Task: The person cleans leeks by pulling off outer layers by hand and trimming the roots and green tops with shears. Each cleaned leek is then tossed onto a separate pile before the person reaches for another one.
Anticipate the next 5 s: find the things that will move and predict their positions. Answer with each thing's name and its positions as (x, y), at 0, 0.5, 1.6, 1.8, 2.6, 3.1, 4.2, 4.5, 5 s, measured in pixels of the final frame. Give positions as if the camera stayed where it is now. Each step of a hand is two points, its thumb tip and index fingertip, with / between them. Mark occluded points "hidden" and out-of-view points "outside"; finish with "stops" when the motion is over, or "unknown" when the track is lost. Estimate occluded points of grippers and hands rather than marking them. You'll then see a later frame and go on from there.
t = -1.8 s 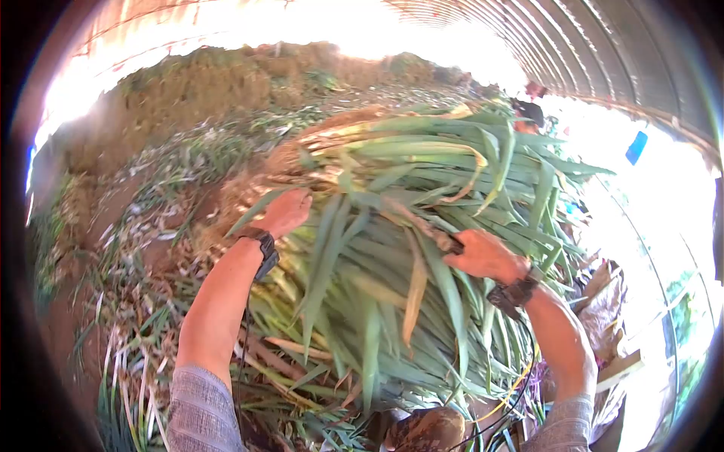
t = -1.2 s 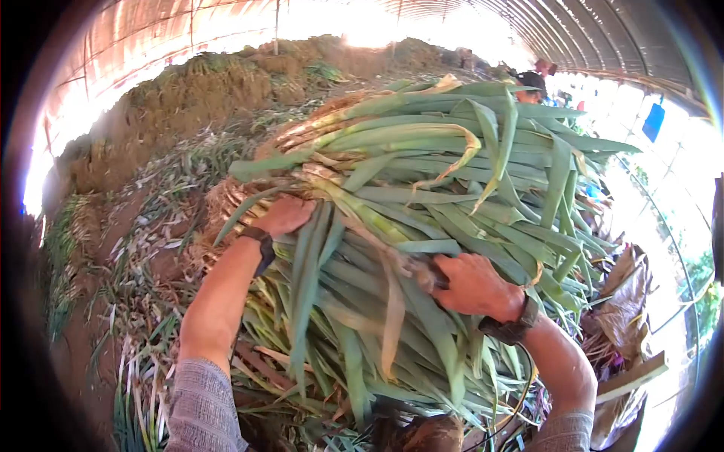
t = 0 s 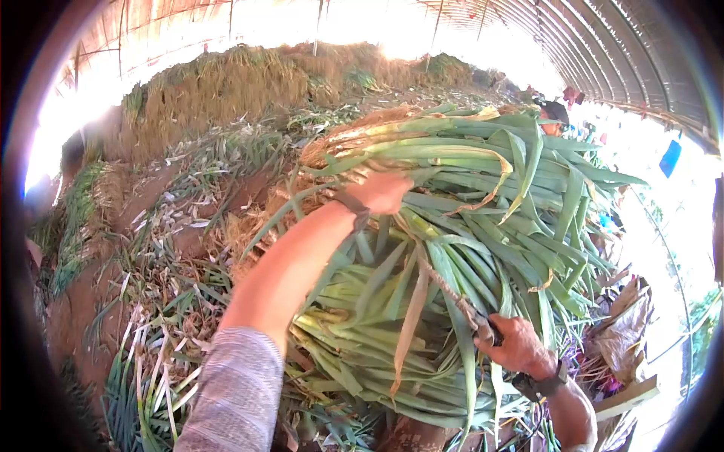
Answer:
muddy shears with black handles: (471, 315) (466, 339) (472, 350) (478, 343) (428, 400) (428, 437) (401, 418) (396, 386) (414, 437)
thick leek with green leaves: hidden hidden hidden hidden (361, 361) (354, 383) (369, 400) (367, 390) (352, 399)
left hand: (397, 196)/(404, 187) (382, 241)/(402, 228) (384, 215)/(366, 219) (382, 212)/(366, 217) (369, 358)/(365, 350) (352, 380)/(359, 370) (325, 390)/(318, 381) (355, 362)/(351, 360) (337, 376)/(345, 375)
right hand: (479, 340)/(491, 331) (481, 362)/(493, 353) (483, 388)/(497, 377) (490, 373)/(493, 369) (447, 427)/(468, 419) outside (409, 435)/(428, 434) (401, 408)/(418, 403) outside/(440, 451)

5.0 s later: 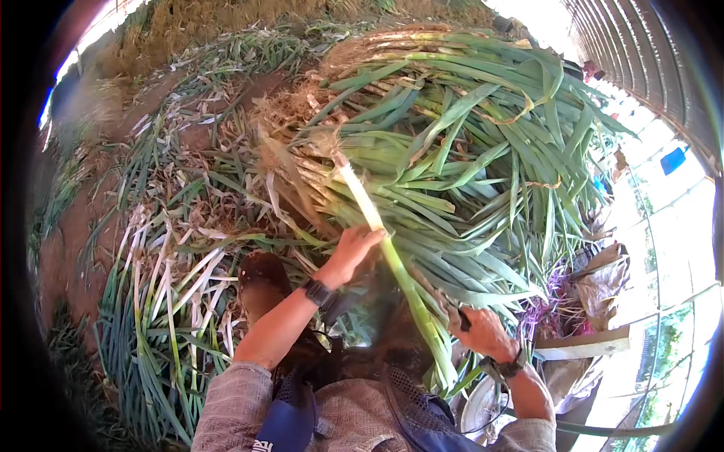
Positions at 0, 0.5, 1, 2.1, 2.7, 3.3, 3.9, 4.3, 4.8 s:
muddy shears with black handles: (443, 303) (398, 246) (379, 218) (401, 251) (434, 308) (410, 269) (391, 247) (368, 216) (400, 236)
thick leek with green leaves: (391, 255) (390, 261) (392, 264) (367, 259) (358, 260) (385, 280) (365, 276) (349, 284) (248, 221)
left hand: (382, 229)/(385, 231) (377, 234)/(380, 240) (376, 235)/(378, 242) (349, 233)/(360, 229) (324, 217)/(333, 222) (365, 258)/(374, 259) (339, 238)/(355, 250) (300, 223)/(345, 243) (164, 156)/(183, 157)
right hand: (453, 319)/(465, 321) (409, 263)/(424, 259) (386, 231)/(401, 223) (415, 265)/(432, 263) (446, 334)/(455, 325) (421, 290)/(432, 280) (403, 262)/(420, 258) (380, 233)/(395, 224) (422, 251)/(435, 240)

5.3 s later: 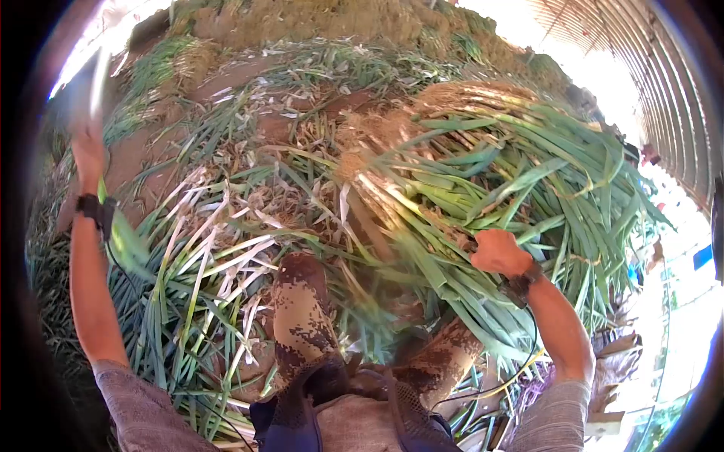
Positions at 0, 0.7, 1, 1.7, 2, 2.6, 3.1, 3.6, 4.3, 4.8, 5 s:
muddy shears with black handles: (458, 237) (420, 196) (443, 208) (489, 248) (481, 256) (493, 248) (497, 301) (484, 298) (455, 262) (436, 234) (462, 278)
thick leek with green leaves: (100, 183) (187, 300) stops
pair of slender leeks: (416, 235) (416, 235) (419, 218) (453, 265) (453, 269) (450, 251) (443, 263) (442, 263) (439, 258) (437, 270) (425, 257)
left hand: (97, 115)/(93, 110) (364, 187)/(366, 195) (395, 191)/(396, 196) (444, 235)/(442, 241) (455, 244)/(454, 247) (447, 219)/(450, 223) (391, 224)/(386, 226) (387, 220)/(383, 223) (403, 221)/(415, 228) (419, 234)/(424, 236) (377, 202)/(392, 207)
right hand: (478, 251)/(484, 248) (436, 198)/(447, 195) (462, 216)/(470, 210) (507, 258)/(515, 254) (501, 263)/(507, 256) (501, 260)/(515, 257) (515, 318)/(523, 309) (496, 310)/(504, 306) (461, 269)/(472, 267) (450, 250)/(461, 246) (473, 292)/(483, 288)

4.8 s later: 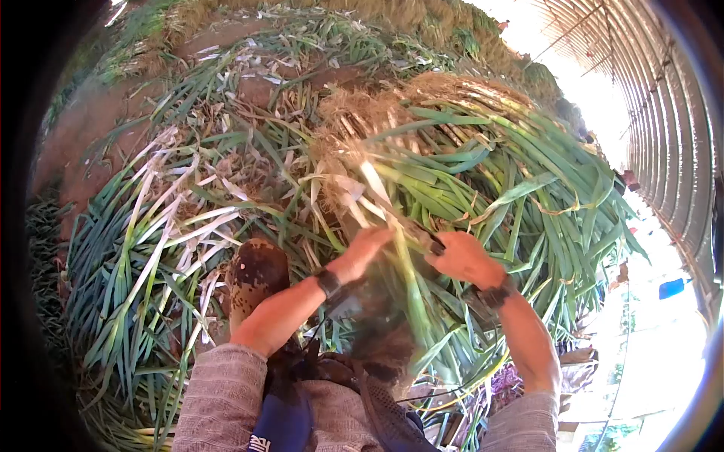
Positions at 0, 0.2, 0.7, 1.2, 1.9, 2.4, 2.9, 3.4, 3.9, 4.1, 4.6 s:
muddy shears with black handles: (414, 232) (436, 282) (430, 299) (422, 264) (420, 284) (424, 267) (454, 273) (469, 262) (463, 251) (436, 236) (423, 216)
pair of slender leeks: (407, 266) (396, 251) (403, 257) (405, 255) (401, 256) (414, 280) (405, 270) (404, 269) (416, 264) (407, 263) (406, 251)
left hand: (395, 229)/(400, 231) (354, 187)/(369, 195) (368, 206)/(379, 215) (371, 213)/(381, 219) (362, 205)/(355, 210) (391, 221)/(398, 221) (372, 216)/(373, 222) (369, 213)/(372, 217) (382, 201)/(389, 211) (383, 200)/(394, 204) (367, 188)/(383, 196)
right hand: (427, 251)/(439, 247) (447, 299)/(457, 295) (437, 306)/(450, 309) (429, 277)/(441, 279) (428, 297)/(436, 297) (429, 277)/(439, 272) (465, 285)/(476, 284) (494, 277)/(501, 274) (474, 263)/(481, 264) (452, 251)/(468, 250) (441, 231)/(451, 224)

